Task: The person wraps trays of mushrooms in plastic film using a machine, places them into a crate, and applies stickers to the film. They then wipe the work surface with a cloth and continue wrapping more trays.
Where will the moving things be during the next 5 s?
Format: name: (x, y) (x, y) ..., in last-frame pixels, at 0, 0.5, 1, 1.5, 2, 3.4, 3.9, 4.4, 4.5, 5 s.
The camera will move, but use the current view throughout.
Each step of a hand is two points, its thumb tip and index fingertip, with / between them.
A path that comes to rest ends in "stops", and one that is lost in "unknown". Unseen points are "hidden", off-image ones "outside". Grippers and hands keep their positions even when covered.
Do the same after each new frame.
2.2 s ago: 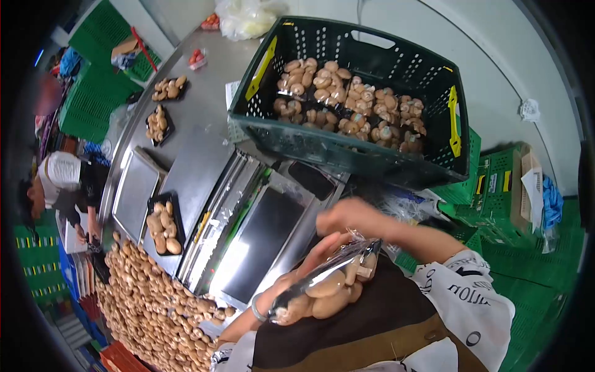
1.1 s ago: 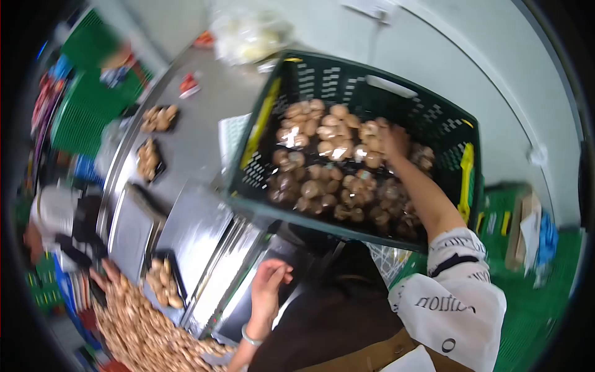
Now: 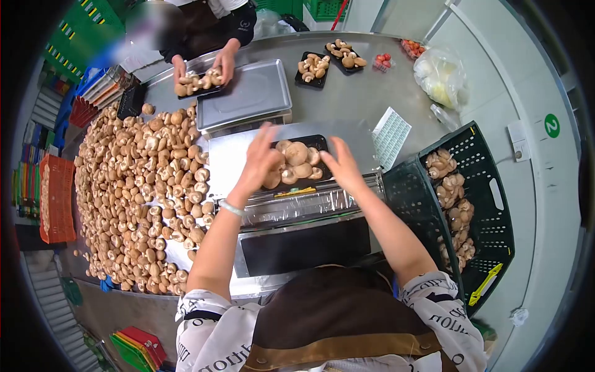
black tray of mushrooms: (295, 163) (292, 163) (292, 163) (295, 188) (309, 240) (342, 263) (370, 321) (468, 256) (483, 247) (461, 238)
clear plastic wrapping film: (299, 205) (298, 206) (285, 137) (292, 183) (302, 218) (307, 202) stops
left hand: (279, 154)/(275, 129) (258, 208)/(250, 213) (240, 121)/(244, 124) (264, 164)/(266, 176) (260, 214)/(264, 230) (334, 242)/(343, 231) (397, 320)/(406, 305) (396, 276)/(397, 275) (394, 268)/(395, 267) (392, 241)/(393, 240)
right hand: (323, 153)/(333, 138) (344, 193)/(352, 195) (338, 109)/(335, 112) (311, 160)/(320, 166) (345, 202)/(346, 208) (366, 263)/(360, 260) (401, 313)/(396, 297) (491, 258)/(495, 245) (502, 249)/(501, 245) (478, 239)/(478, 242)

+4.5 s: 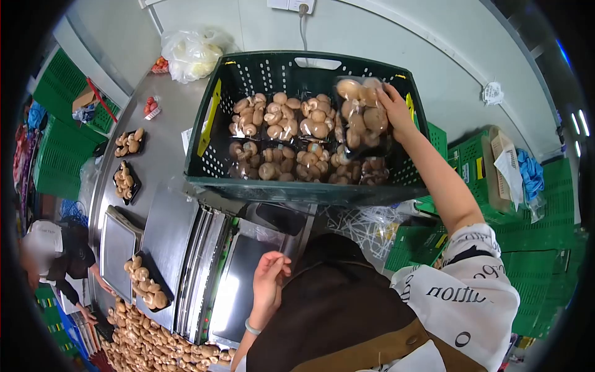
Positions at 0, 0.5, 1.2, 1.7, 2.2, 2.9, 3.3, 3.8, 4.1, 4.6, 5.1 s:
black tray of mushrooms: (363, 114) (351, 120) (343, 124) stops
black tray of mushrooms: (147, 282) (147, 282) (149, 277) (171, 259) (171, 260) (171, 260) (191, 271) (194, 294) (246, 291) (246, 288) (272, 264)
clear plastic wrapping film: (205, 272) (205, 272) (205, 272) (205, 272) (206, 276) (161, 259) (182, 270) (180, 296) (204, 285) (203, 274) (203, 274)
left hand: (281, 259)/(282, 257) (252, 246)/(252, 244) (143, 286)/(132, 285) (152, 282)/(139, 269) (187, 320)/(188, 327) (130, 282)/(135, 284) (155, 290)/(162, 288) (155, 326)/(169, 329) (209, 317)/(218, 319) (217, 324)/(215, 326) (230, 277)/(222, 265)
right hand: (377, 93)/(376, 89) (362, 105)/(369, 104) (208, 222)/(201, 227) (163, 258)/(154, 239) (206, 241)/(210, 232) (139, 229)/(141, 227) (170, 268)/(169, 250) (156, 287)/(161, 272) (215, 283)/(225, 267) (242, 259)/(241, 253) (288, 238)/(287, 232)

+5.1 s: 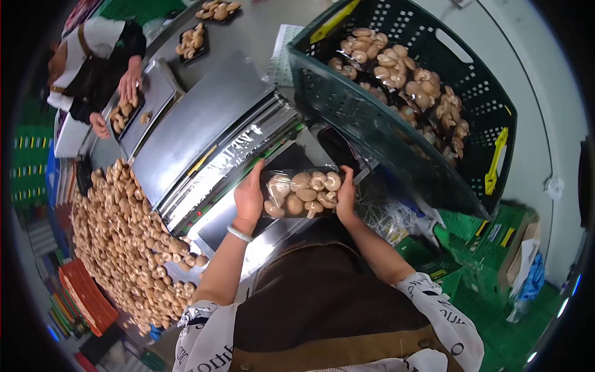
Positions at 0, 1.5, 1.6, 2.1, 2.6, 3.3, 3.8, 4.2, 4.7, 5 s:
black tray of mushrooms: (301, 193) (485, 121) (478, 126) (463, 125) (460, 124) (458, 123) (463, 123) (462, 124) (465, 121) (458, 122)
left hand: (258, 180)/(259, 163) (456, 122)/(467, 115) (455, 128)/(465, 121) (452, 128)/(461, 118) stops
right hand: (337, 176)/(340, 170) (501, 123)/(513, 122) (492, 123)/(505, 121) (480, 124)/(488, 126) (462, 118)/(481, 117) (455, 123)/(476, 121) (462, 118)/(480, 120) (458, 124)/(478, 119) (471, 122)/(483, 123) (461, 126)/(471, 121)

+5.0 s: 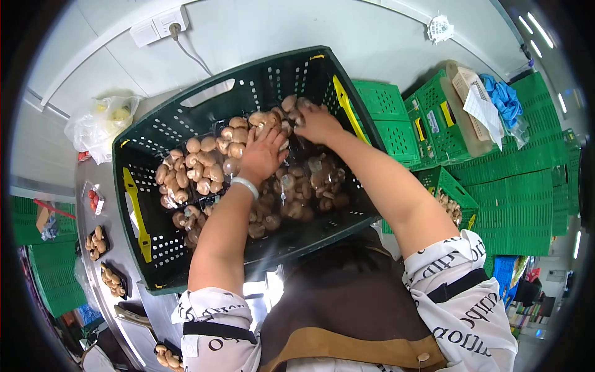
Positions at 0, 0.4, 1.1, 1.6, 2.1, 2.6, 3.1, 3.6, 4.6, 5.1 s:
black tray of mushrooms: (297, 115) (300, 116) (304, 120) stops
black tray of mushrooms: (168, 356) (168, 356) (168, 356) (174, 363) (182, 355) (184, 358) (184, 358) (184, 358) (256, 358) (264, 365)
clear plastic wrapping film: hidden hidden (227, 313) (227, 313) (227, 313) (227, 313) (215, 341) (193, 327) (219, 337) (219, 337)
left hand: (286, 152)/(284, 131) (285, 146)/(287, 129) (199, 371)/(199, 367) (174, 371)/outside (183, 363)/(170, 361) outside outside (176, 364)/(180, 364) (244, 366)/(252, 365) outside
right hand: (298, 131)/(301, 108) (287, 116)/(301, 98) (191, 236)/(189, 234) (176, 371)/(163, 369) (181, 356)/(162, 347) (183, 330)/(175, 321) (172, 344)/(180, 344) (163, 339)/(161, 331) (232, 331)/(238, 323) (259, 319)/(256, 315)

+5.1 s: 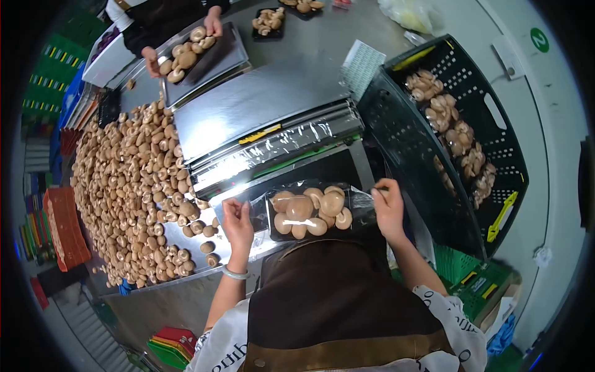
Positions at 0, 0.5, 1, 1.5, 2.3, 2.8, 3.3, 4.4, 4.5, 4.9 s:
black tray of mushrooms: (310, 212) (346, 225) (375, 272) (452, 106) (407, 96) stops
black tray of mushrooms: (187, 54) (187, 54) (187, 54) (187, 54) (223, 100) (257, 107) (250, 109) (259, 137) (258, 135) (286, 194)
clear plastic wrapping film: (277, 149) (277, 149) (277, 149) (277, 149) (277, 149) (277, 149) (272, 152) (261, 133) (260, 133) (274, 156)
left hand: (247, 203)/(241, 206) (326, 201)/(328, 181) (377, 249)/(384, 239) (346, 165)/(347, 164) (214, 90)/(206, 82) (229, 102)/(227, 84) (219, 164)/(215, 171) (227, 128)/(224, 132) (223, 128)/(220, 133) (238, 178)/(236, 193)
right hand: (372, 190)/(375, 186) (348, 217)/(339, 214) (395, 280)/(388, 234) (467, 105)/(458, 102) (442, 85)/(444, 77) (301, 112)/(300, 97) (315, 127)/(322, 128) (274, 114)/(284, 104) (273, 112)/(285, 106) (296, 153)/(308, 153)

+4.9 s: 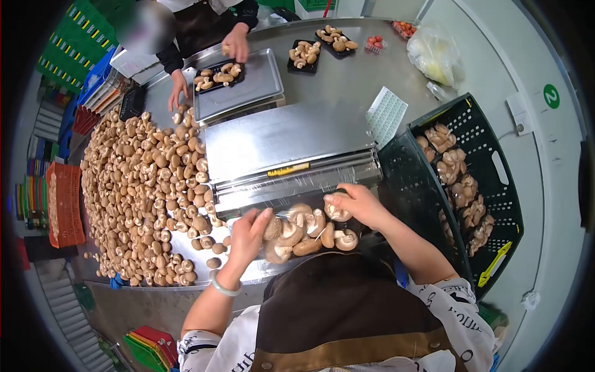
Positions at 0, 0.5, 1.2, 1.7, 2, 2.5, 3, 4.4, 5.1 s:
black tray of mushrooms: (309, 231) (309, 229) (344, 239) (374, 315) (375, 278) (444, 184) (440, 174) stops
black tray of mushrooms: (218, 77) (218, 77) (218, 77) (218, 77) (218, 77) (218, 77) (218, 77) (285, 146) (283, 136)
clear plastic wrapping film: (300, 193) (300, 184) (300, 184) (300, 184) (300, 184) (300, 184) (300, 184) (300, 184) (293, 171)
left hand: (269, 211)/(263, 222) (269, 228)/(267, 227) (322, 218)/(335, 199) (366, 309)/(383, 290) (377, 281)/(383, 272) (385, 209)/(386, 208) (338, 189)/(340, 190) (256, 129)/(256, 120) (203, 156)/(205, 166)
right hand: (327, 199)/(334, 197) (347, 211)/(351, 210) (368, 240)/(368, 236) (379, 280)/(371, 280) (399, 295)/(402, 260) (451, 188)/(446, 185) (456, 193)/(460, 188) (314, 136)/(319, 118) (377, 135)/(373, 143)

